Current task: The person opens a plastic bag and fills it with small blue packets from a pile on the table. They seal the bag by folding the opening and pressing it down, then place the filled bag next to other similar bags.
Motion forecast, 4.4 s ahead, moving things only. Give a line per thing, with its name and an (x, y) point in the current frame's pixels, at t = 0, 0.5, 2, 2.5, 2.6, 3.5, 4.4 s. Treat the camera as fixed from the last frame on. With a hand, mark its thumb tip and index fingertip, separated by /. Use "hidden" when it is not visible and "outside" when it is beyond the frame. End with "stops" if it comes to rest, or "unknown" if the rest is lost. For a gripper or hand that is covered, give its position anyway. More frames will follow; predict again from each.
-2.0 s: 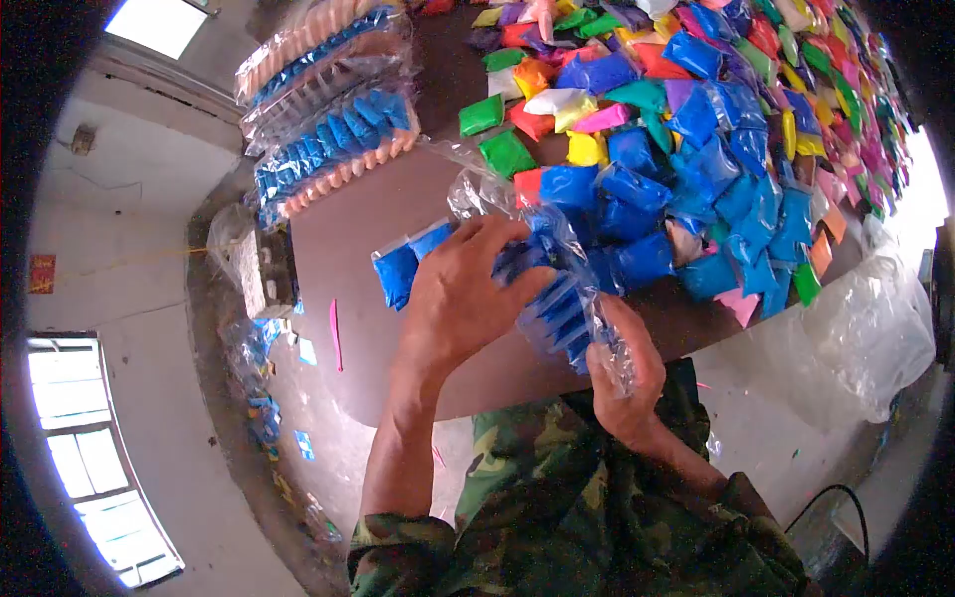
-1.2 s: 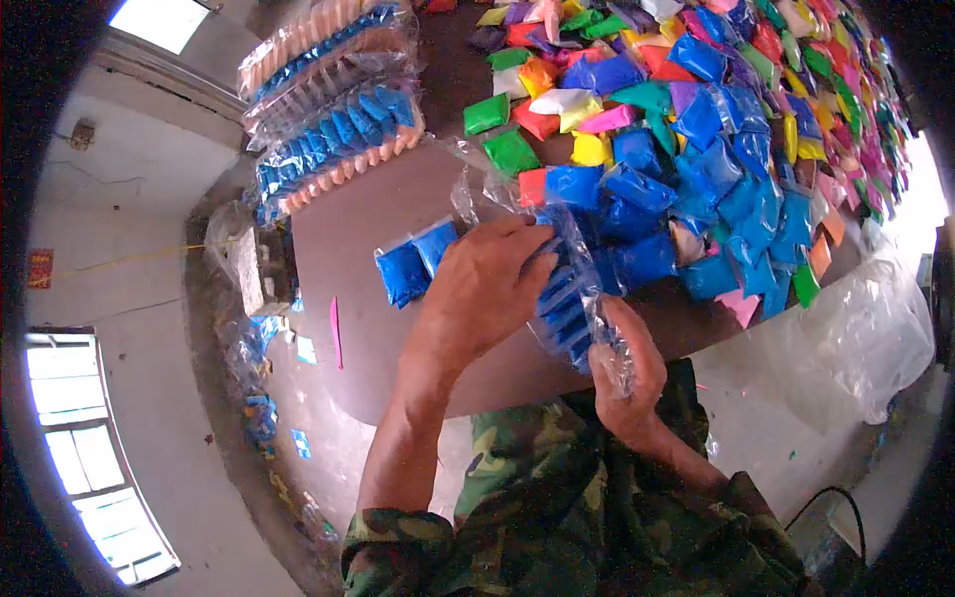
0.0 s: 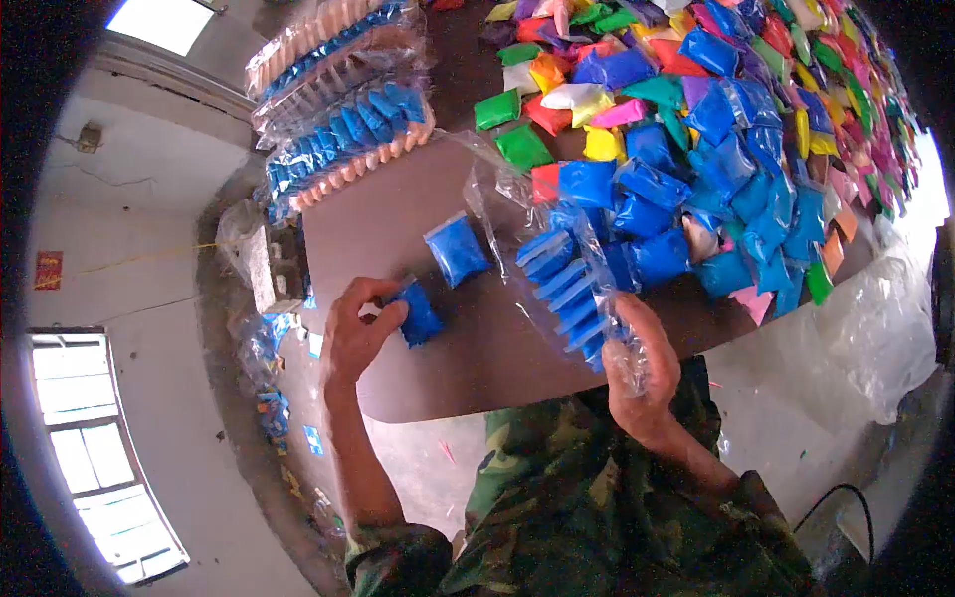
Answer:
small blue packet: (416, 312) (478, 227) (513, 230) (512, 230) (510, 228) hidden hidden
small blue packet: (457, 249) (457, 249) (469, 258) (437, 243) (445, 215) (511, 206) (499, 205)
left hand: (400, 307)/(392, 286) (463, 229)/(439, 197) (448, 257)/(434, 228) (424, 257)/(394, 232) (428, 229)/(400, 204) (484, 225)/(484, 191) (490, 217)/(477, 192)

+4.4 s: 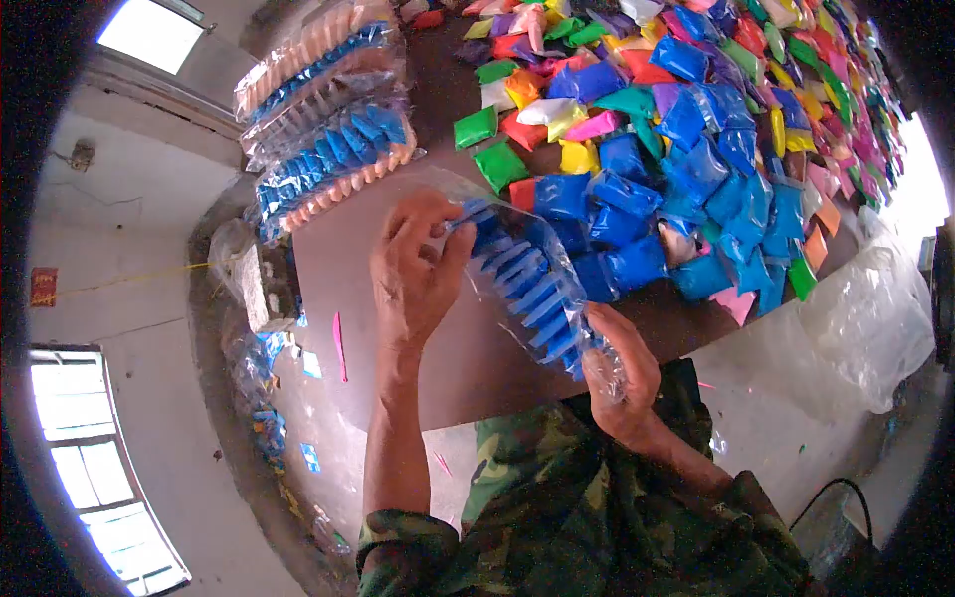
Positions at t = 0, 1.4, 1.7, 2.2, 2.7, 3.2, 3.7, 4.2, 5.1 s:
clear plastic bag of blue packets: (531, 290) (542, 286) (525, 309) (447, 351) (433, 355) (434, 353) (438, 357) (440, 360) (462, 367)
small blue packet: (473, 222) (477, 221) (437, 274) (369, 363) (360, 365) hidden hidden hidden hidden
left hand: (469, 233)/(455, 210) (464, 257)/(460, 188) (437, 304)/(432, 262) (393, 387)/(362, 349) (395, 388)/(351, 338) (414, 373)/(384, 328) (414, 364)/(398, 328) (410, 360)/(408, 344) (420, 361)/(425, 349)
right hand: (589, 352)/(590, 315) (572, 377)/(616, 319) (599, 364)/(617, 311) (526, 343)/(542, 284) (528, 369)/(536, 312) (466, 371)/(452, 325) (455, 362)/(446, 336) (443, 358)/(445, 347) (463, 332)/(447, 306)

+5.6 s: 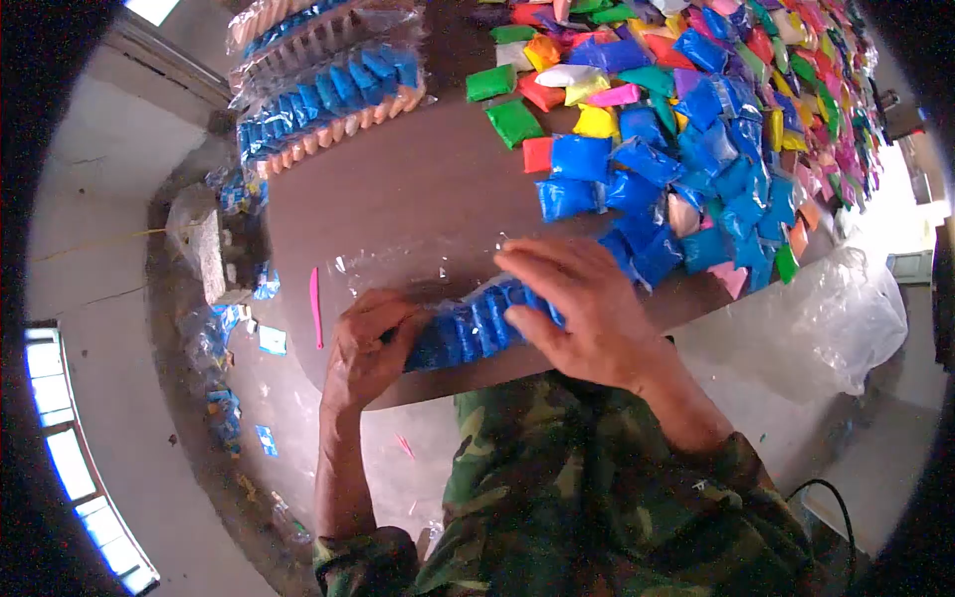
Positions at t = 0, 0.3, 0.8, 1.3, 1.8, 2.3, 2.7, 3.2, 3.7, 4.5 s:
clear plastic bag of blue packets: (485, 321) (465, 325) (453, 332) (455, 333) (460, 333) (462, 331) (465, 331) (470, 323) stops
left hand: (415, 318)/(417, 306) (415, 317)/(414, 287) (335, 306)/(361, 294) (374, 343)/(372, 322) (383, 339)/(381, 324) (384, 330)/(380, 313) (390, 335)/(391, 314) (389, 335)/(388, 315) (388, 337)/(384, 318) (396, 357)/(404, 348)
right hand: (518, 315)/(510, 260) (445, 327)/(435, 277) (444, 335)/(419, 315) (438, 334)/(419, 312) (418, 331)/(432, 330) (410, 327)/(433, 326) (414, 325)/(418, 312) (429, 388)/(412, 352) (441, 383)/(419, 349) (443, 383)/(421, 348)

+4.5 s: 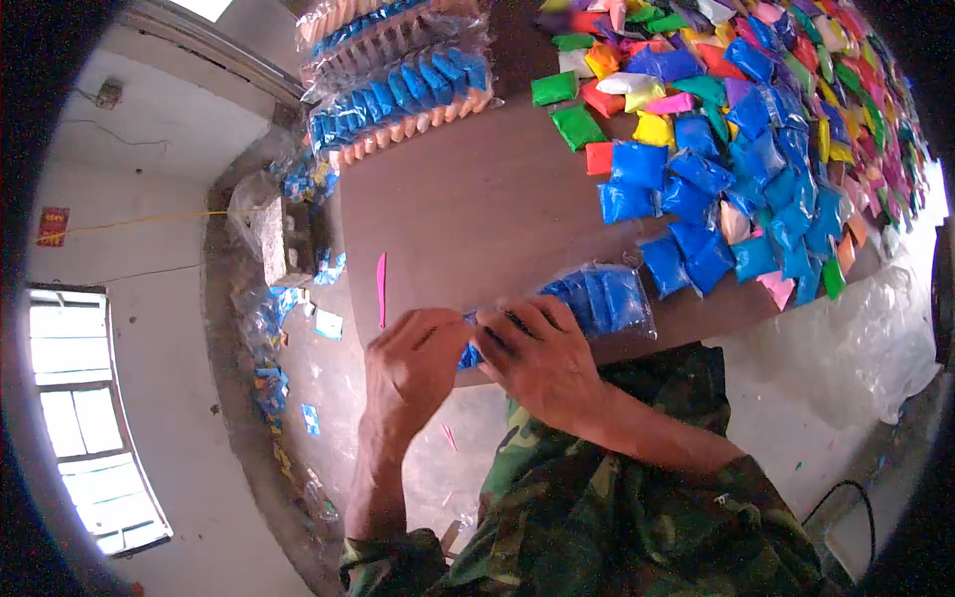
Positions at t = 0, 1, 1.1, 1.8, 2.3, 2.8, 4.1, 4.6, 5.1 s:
clear plastic bag of blue packets: (531, 316) (521, 324) (521, 325) (528, 326) (547, 320) (563, 307) (548, 319) (534, 326) (520, 320)
left hand: (456, 338)/(465, 330) (460, 354)/(459, 346) (459, 356)/(460, 348) (469, 374)/(471, 354) (489, 376)/(477, 326) (513, 364)/(507, 311) (491, 373)/(492, 343) (469, 382)/(465, 361) (444, 381)/(430, 351)
right hand: (497, 367)/(480, 332) (508, 365)/(494, 337) (510, 364)/(496, 336) (546, 379)/(533, 347) (604, 294)/(605, 261) (603, 283)/(611, 269) (619, 337)/(616, 299) (616, 335)/(621, 300) (583, 263)/(600, 230)

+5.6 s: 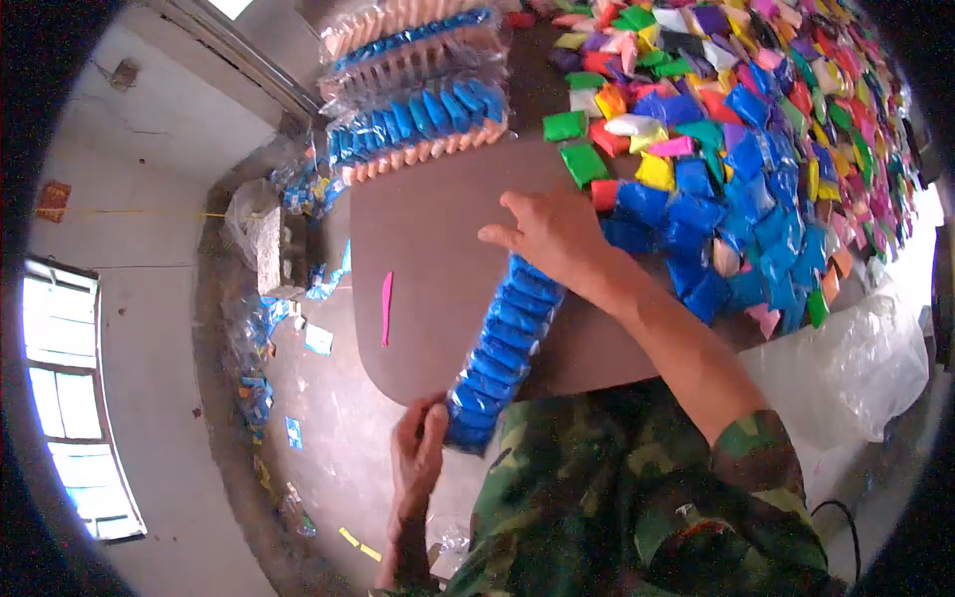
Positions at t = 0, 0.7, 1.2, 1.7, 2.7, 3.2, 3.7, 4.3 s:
clear plastic bag of blue packets: (507, 342) (502, 343) (542, 344) (546, 343) (503, 290) (387, 101) (404, 91) (404, 99)
left hand: (437, 407)/(446, 397) (496, 423)/(511, 417) (572, 410)/(582, 411) (569, 427)/(569, 424) (398, 258)/(396, 246) (296, 119)/(303, 129) (324, 107)/(325, 123) (314, 109)/(319, 127)
right hand: (487, 233)/(519, 215) (562, 370)/(575, 333) (616, 403)/(631, 377) (619, 405)/(644, 369) (589, 332)/(617, 292) (465, 69)/(490, 70) (470, 60)/(500, 76) (482, 62)/(514, 79)

